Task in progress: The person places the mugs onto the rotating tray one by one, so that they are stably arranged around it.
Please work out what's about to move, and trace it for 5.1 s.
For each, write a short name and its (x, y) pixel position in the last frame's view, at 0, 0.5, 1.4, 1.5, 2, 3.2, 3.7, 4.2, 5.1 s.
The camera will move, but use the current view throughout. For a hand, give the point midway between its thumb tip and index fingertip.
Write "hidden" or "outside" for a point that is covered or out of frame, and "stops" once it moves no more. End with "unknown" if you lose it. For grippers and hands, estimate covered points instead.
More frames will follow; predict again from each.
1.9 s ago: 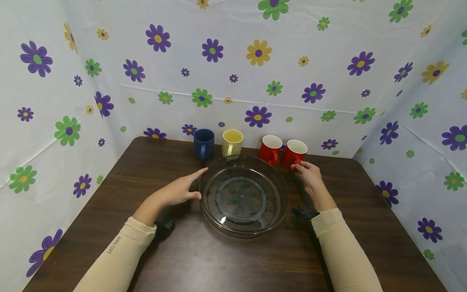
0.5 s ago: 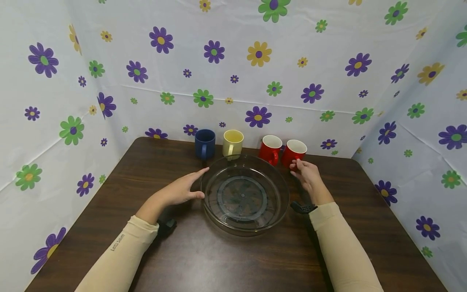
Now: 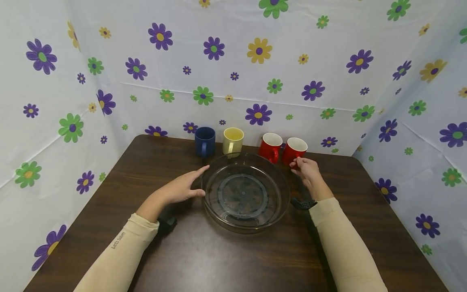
red mug with white interior: (295, 151) (296, 152) (299, 152) (299, 151) (302, 149) (294, 142) (283, 144) (271, 150) (255, 155)
right hand: (296, 160) (300, 160) (306, 160) (306, 160) (309, 159) (306, 154) (296, 155) (285, 161) (271, 162)

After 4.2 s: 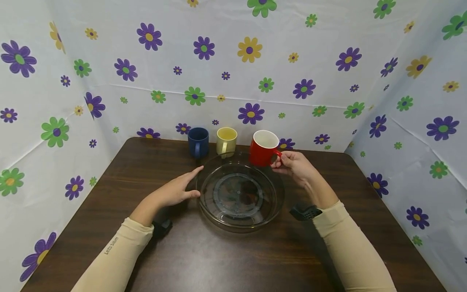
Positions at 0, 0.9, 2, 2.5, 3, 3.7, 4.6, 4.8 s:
red mug with white interior: (263, 148) (248, 154) (237, 162) stops
right hand: (278, 159) (265, 161) (254, 166) stops

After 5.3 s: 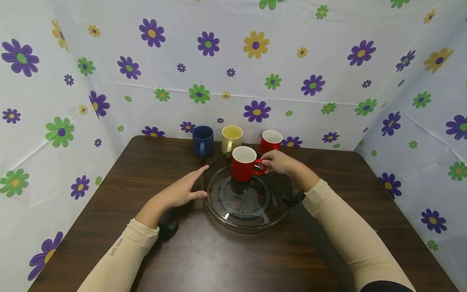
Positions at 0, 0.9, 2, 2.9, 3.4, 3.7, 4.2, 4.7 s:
red mug with white interior: (271, 141) (271, 144) (270, 145) (274, 146) (275, 147) (277, 147) (289, 138) (293, 138)
right hand: (261, 165) (283, 147) (278, 153) (284, 155) (285, 157) (287, 157) (300, 150) (306, 153)

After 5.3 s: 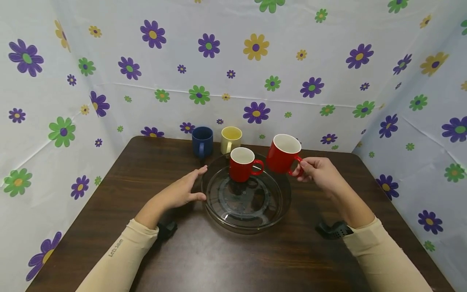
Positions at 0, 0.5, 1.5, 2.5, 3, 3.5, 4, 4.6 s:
red mug with white interior: (283, 154) (277, 166) (270, 178) stops
right hand: (298, 167) (291, 179) (281, 190) (273, 195) (273, 198) (274, 196) (274, 194) (276, 193)

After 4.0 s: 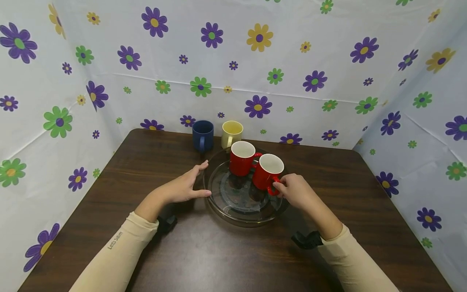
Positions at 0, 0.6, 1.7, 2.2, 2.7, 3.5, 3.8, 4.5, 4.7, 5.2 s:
right hand: (275, 189) (277, 188) (284, 181) (288, 190) (289, 190) (289, 186) stops

